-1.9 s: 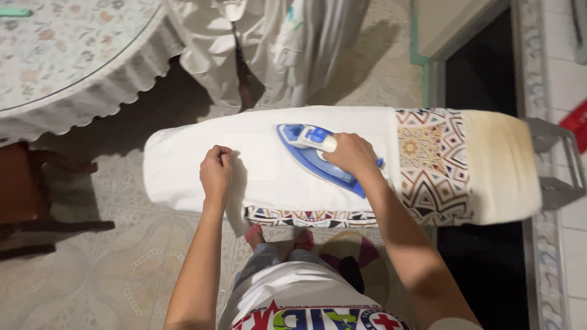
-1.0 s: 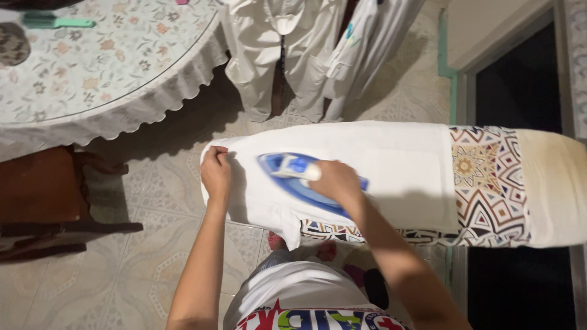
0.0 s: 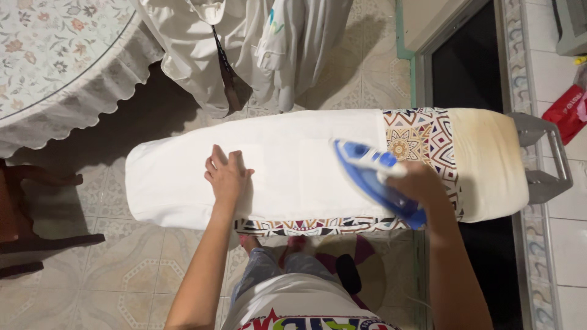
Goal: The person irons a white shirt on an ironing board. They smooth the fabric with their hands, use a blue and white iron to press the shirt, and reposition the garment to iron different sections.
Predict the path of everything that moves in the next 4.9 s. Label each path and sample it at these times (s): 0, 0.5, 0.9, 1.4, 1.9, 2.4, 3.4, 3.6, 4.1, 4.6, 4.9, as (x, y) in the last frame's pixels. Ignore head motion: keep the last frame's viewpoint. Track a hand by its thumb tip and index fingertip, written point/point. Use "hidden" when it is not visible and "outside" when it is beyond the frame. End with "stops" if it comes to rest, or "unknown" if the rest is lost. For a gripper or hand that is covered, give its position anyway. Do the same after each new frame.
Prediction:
blue and white iron: (378, 179) (407, 168) (448, 153) stops
white shirt: (259, 168) (259, 168) (259, 168) (271, 172) (258, 177) (257, 194) (262, 174) (265, 175) (261, 176) (267, 172) (262, 172)
left hand: (253, 171)/(238, 152) (223, 169)/(209, 156) (165, 184)/(132, 182) (170, 172)/(164, 180) (128, 167)/(132, 170) (137, 216)/(142, 214) (131, 205)/(133, 205) (141, 163)/(140, 171) (117, 139)/(110, 142) (175, 134)/(135, 129) (257, 178)/(250, 157)
right hand: (386, 180)/(395, 174) (414, 166)/(432, 156) (400, 151)/(420, 137) (370, 166)/(382, 166) (399, 161)/(398, 156) (405, 207)/(406, 206) (372, 140)/(395, 131) (373, 130)/(389, 130) (380, 126)/(389, 123) (298, 164)/(298, 147) (302, 181)/(304, 161)

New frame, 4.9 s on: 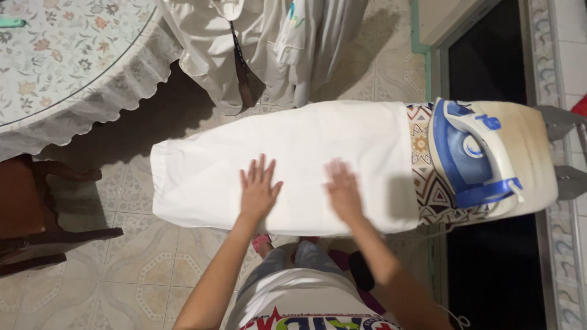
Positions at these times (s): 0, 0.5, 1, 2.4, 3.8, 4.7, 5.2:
blue and white iron: (473, 154) (472, 153) (397, 161) (213, 187) (310, 199) (408, 179) (359, 161)
left hand: (281, 181)/(274, 160) (285, 168)/(274, 147) (240, 170)/(231, 151) (125, 181)/(151, 181) (221, 181)/(214, 163) (272, 160)/(272, 153) (257, 168)/(257, 161)
right hand: (326, 184)/(328, 164) (477, 159)/(502, 148) (409, 164)/(423, 145) (194, 195)/(218, 176) (305, 195)/(330, 196) (407, 178)/(406, 171) (358, 168)/(364, 151)

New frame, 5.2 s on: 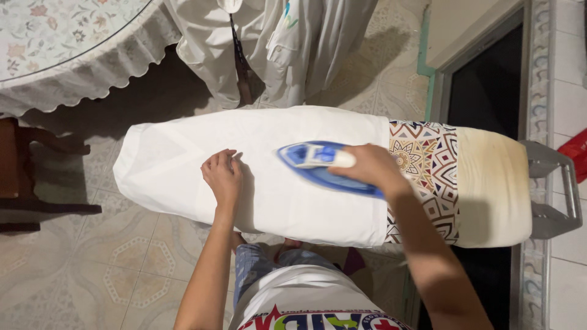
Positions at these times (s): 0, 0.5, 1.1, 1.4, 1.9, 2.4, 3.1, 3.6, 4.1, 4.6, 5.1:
blue and white iron: (334, 169) (364, 205) (339, 168) (271, 162) (176, 156) (232, 167) (388, 187) (438, 172) (458, 167) stops
white shirt: (257, 174) (257, 174) (257, 174) (257, 174) (257, 174) (257, 174) (257, 174) (257, 174) (275, 174) (271, 171) (258, 175)
left hand: (233, 160)/(234, 154) (245, 152)/(247, 145) (207, 157)/(208, 151) (169, 160)/(171, 153) (111, 159)/(112, 143) (152, 144)/(158, 132) (234, 147)/(240, 139) (216, 145)/(214, 138) (175, 170)/(134, 165) (178, 178)/(149, 177) (137, 172)/(140, 171)
right hand: (330, 175)/(340, 159) (366, 213)/(371, 203) (339, 173)/(354, 164) (271, 170)/(288, 157) (167, 168)/(184, 153) (229, 174)/(249, 161) (391, 180)/(404, 186) (441, 163)/(466, 169) (371, 181)/(402, 179) (376, 181)/(383, 180) (395, 175)/(398, 167)

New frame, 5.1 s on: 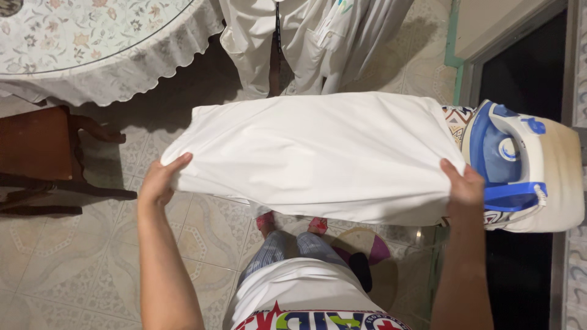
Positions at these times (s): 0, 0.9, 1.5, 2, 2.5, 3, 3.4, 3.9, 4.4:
white shirt: (314, 158) (318, 165) (324, 155) (321, 152) (325, 153) (317, 148) (322, 153) (318, 163) (322, 167)
left hand: (188, 156)/(187, 155) (198, 185)/(187, 185) (206, 128)/(206, 130) (189, 116)/(180, 101) (209, 149)/(207, 156) (188, 148)/(191, 152) (192, 154)/(192, 160) (197, 115)/(201, 115) (202, 125)/(200, 127)
right hand: (444, 162)/(445, 155) (437, 211)/(446, 210) (442, 117)/(452, 113) (443, 112)/(452, 110) (429, 173)/(440, 179) (448, 185)/(449, 192) (444, 189)/(455, 186) (436, 133)/(453, 133) (451, 127)/(460, 122)

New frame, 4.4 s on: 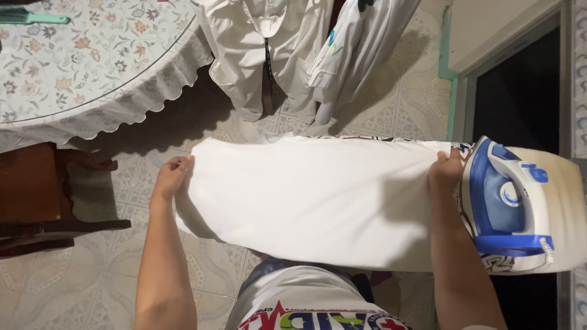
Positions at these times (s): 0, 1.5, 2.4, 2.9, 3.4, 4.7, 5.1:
blue and white iron: (507, 198) (507, 198) (507, 198) (507, 198) (487, 178) (247, 186) (203, 180)
white shirt: (314, 200) (302, 193) (303, 190) (303, 190) (303, 190) (309, 191) (301, 193)
left hand: (190, 160)/(189, 161) (201, 122)/(195, 121) (271, 159)/(260, 137) (307, 179)/(300, 156) (276, 160)/(261, 143) (202, 138)/(203, 130) (187, 118)/(206, 123)
right hand: (443, 152)/(453, 147) (400, 151)/(405, 147) (411, 172)/(430, 162) (409, 188)/(418, 171) (481, 182)/(508, 180) (270, 183)/(288, 181) (210, 184)/(232, 175)

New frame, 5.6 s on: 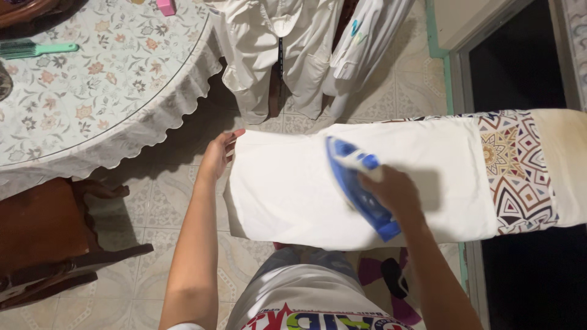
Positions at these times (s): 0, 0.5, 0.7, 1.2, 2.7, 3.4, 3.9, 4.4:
blue and white iron: (362, 185) (339, 159) (366, 147) (379, 190) (302, 190) (447, 145) (441, 193) (457, 139)
left hand: (228, 135)/(243, 133) (236, 152)/(240, 132) (236, 153)/(240, 132) (236, 159)/(231, 145) (212, 165)/(217, 163) (291, 160)/(294, 159) (318, 153)/(319, 152) (323, 157)/(324, 155)
right hand: (359, 178)/(377, 178) (331, 146)/(351, 139) (361, 131)/(378, 133) (377, 185)/(391, 176) (286, 192)/(301, 178) (442, 134)/(461, 132) (434, 193)/(444, 186) (450, 126)/(458, 124)

